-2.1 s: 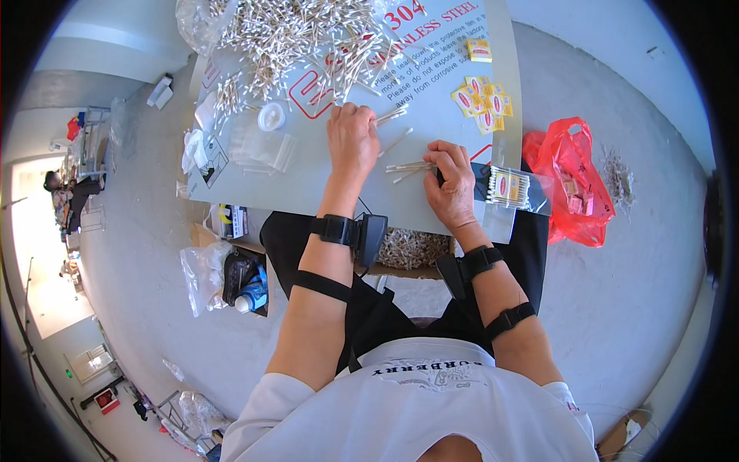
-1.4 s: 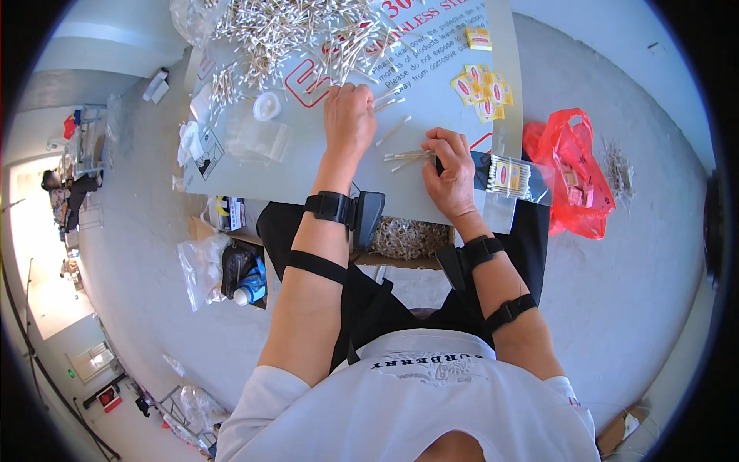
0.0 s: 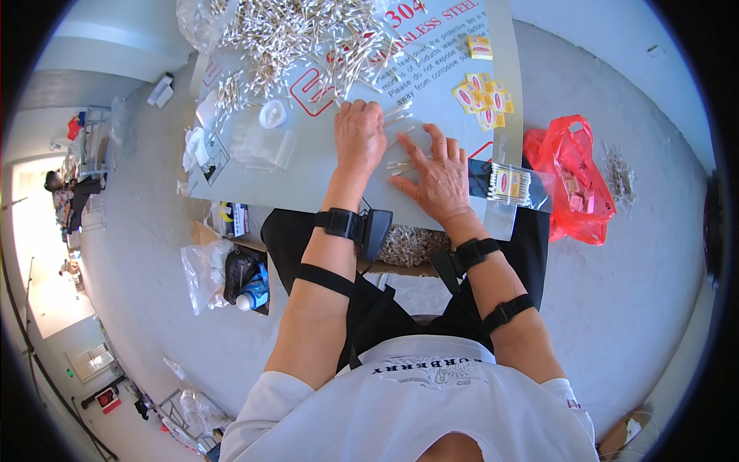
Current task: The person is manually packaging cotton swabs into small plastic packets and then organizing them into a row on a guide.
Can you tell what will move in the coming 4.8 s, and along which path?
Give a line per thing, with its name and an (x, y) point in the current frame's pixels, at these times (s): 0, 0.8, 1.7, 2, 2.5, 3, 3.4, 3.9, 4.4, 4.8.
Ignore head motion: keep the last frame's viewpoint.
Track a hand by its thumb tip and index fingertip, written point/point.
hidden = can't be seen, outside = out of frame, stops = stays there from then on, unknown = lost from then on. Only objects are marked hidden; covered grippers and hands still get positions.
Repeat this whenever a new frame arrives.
bunch of cotton swabs: (404, 166) (411, 155) (409, 150) (412, 151) (409, 152) (424, 149) (430, 174) (430, 157) (436, 163) (441, 143)
small handful of cotton swabs: (397, 112) (406, 140) hidden hidden hidden hidden hidden hidden hidden hidden
left hand: (378, 120)/(379, 118) (383, 125)/(385, 122) (341, 118)/(348, 105) (321, 127)/(322, 121) (357, 119)/(354, 118) (413, 146)/(411, 133) (441, 194)/(429, 149) (422, 151)/(395, 116) (418, 142)/(395, 112) (448, 164)/(427, 117)
right hand: (395, 179)/(404, 136) (400, 177)/(424, 132) (411, 171)/(428, 137) (415, 169)/(431, 137) (418, 168)/(432, 134) (456, 155)/(459, 130) (471, 146)/(467, 128) (477, 133)/(469, 115) (479, 138)/(465, 120) (483, 142)/(470, 125)

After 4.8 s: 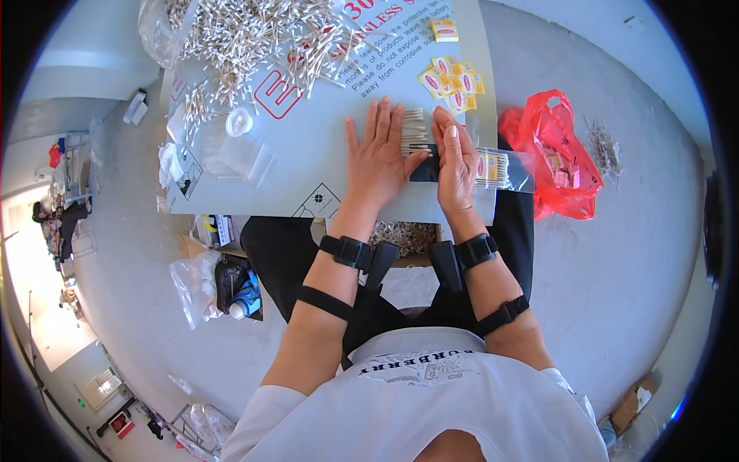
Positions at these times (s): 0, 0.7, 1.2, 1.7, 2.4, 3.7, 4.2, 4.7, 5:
bunch of cotton swabs: (412, 132) (406, 144) (407, 145) (406, 145) (417, 147) (418, 156) stops
left hand: (422, 153)/(396, 107) (384, 141)/(387, 128) (385, 142)/(390, 135) (381, 141)/(385, 136) (429, 169)/(398, 120) (385, 147)/(368, 120) (418, 184)/(372, 133) (406, 172)/(381, 141) (402, 170)/(379, 139)
right hand: (455, 127)/(441, 110) (425, 138)/(425, 132) (427, 135)/(428, 137) (427, 133)/(429, 133) (450, 135)/(444, 121) (460, 136)/(460, 122) (433, 173)/(431, 130) (434, 148)/(432, 144) (435, 146)/(438, 142)

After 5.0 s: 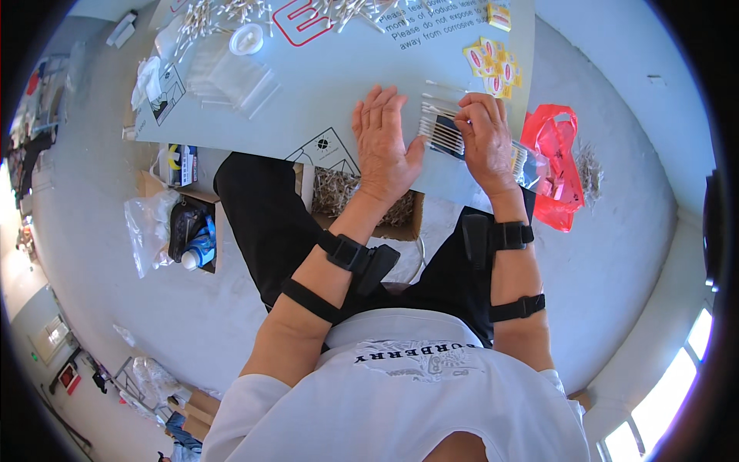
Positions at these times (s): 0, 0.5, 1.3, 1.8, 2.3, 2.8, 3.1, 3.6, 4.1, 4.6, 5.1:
left hand: (417, 136)/(405, 97) (394, 125)/(392, 95) (375, 21)/(381, 19) (445, 82)/(447, 82) (432, 137)/(454, 92) (429, 90)/(419, 63) (416, 87)/(414, 64) unknown
right hand: (459, 121)/(463, 118) (445, 154)/(450, 149) (421, 195)/(427, 191) (430, 175)/(435, 173) (503, 137)/(500, 114) (488, 115)/(490, 94) (482, 113)/(484, 94) (454, 153)/(465, 116) (457, 171)/(461, 138) (464, 158)/(463, 146) (459, 151)/(466, 151)

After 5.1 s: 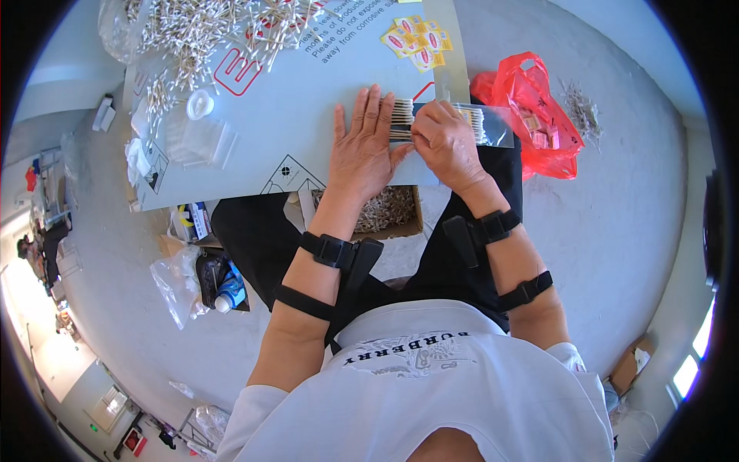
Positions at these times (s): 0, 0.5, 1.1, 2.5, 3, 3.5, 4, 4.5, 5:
bunch of cotton swabs: (402, 117) (402, 117) (403, 118) (439, 122) (456, 122) hidden hidden hidden hidden
clear swab packet with yellow label: (480, 125) (480, 125) (480, 125) (463, 125) (466, 121) (467, 128) (478, 123) (471, 125) (471, 125)
bunch of cotton swabs: hidden hidden hidden hidden hidden hidden (289, 69) (338, 104) (341, 110)
right hand: (415, 135)/(421, 132) (416, 133)/(420, 111) (422, 137)/(412, 107) (474, 104)/(461, 107) (473, 103)/(462, 110) (509, 111)/(514, 100) (415, 134)/(411, 121) (380, 107)/(372, 77) (392, 115)/(394, 107)

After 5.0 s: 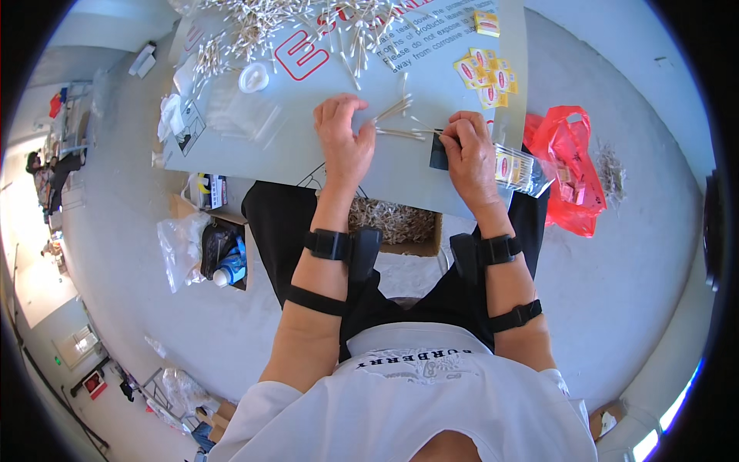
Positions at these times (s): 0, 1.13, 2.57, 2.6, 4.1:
bunch of cotton swabs: (398, 122) (409, 138) (405, 142) (405, 141) (412, 142)
left hand: (372, 122)/(366, 108) (357, 54)/(373, 45) (354, 67)/(349, 57) (356, 66)/(350, 56) (378, 118)/(374, 109)
right hand: (446, 141)/(450, 134) (431, 147)/(438, 132) stops

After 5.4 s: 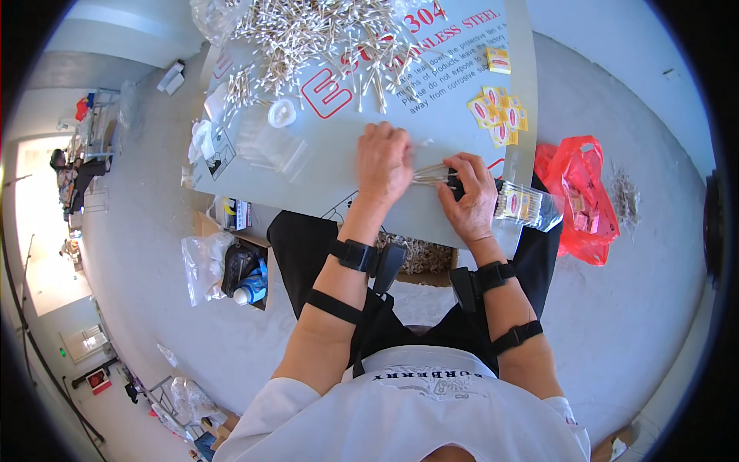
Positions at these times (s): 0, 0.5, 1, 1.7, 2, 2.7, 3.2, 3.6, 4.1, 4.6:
bunch of cotton swabs: (430, 174) (424, 172) (424, 172) (424, 172) (423, 172) (423, 171) (425, 168) (425, 163) (430, 168) (436, 153)
small handful of cotton swabs: hidden (374, 81) (408, 128) (408, 128) (409, 128) (418, 132) (424, 133) hidden hidden hidden
left hand: (408, 151)/(407, 145) (380, 97)/(368, 99) (397, 141)/(390, 144) (394, 143)/(391, 144) (394, 142)/(390, 143) (399, 140)/(396, 140) (407, 143)/(401, 141) (400, 96)/(402, 92) (416, 137)/(417, 137) (445, 164)/(421, 122)
right hand: (445, 187)/(449, 165) (444, 188)/(450, 168) (445, 184)/(450, 167) (445, 186)/(449, 169) (444, 185)/(449, 169) (444, 185)/(450, 167) (447, 174)/(456, 160) (446, 175)/(456, 162) (462, 168)/(463, 160) (469, 165)/(469, 158)

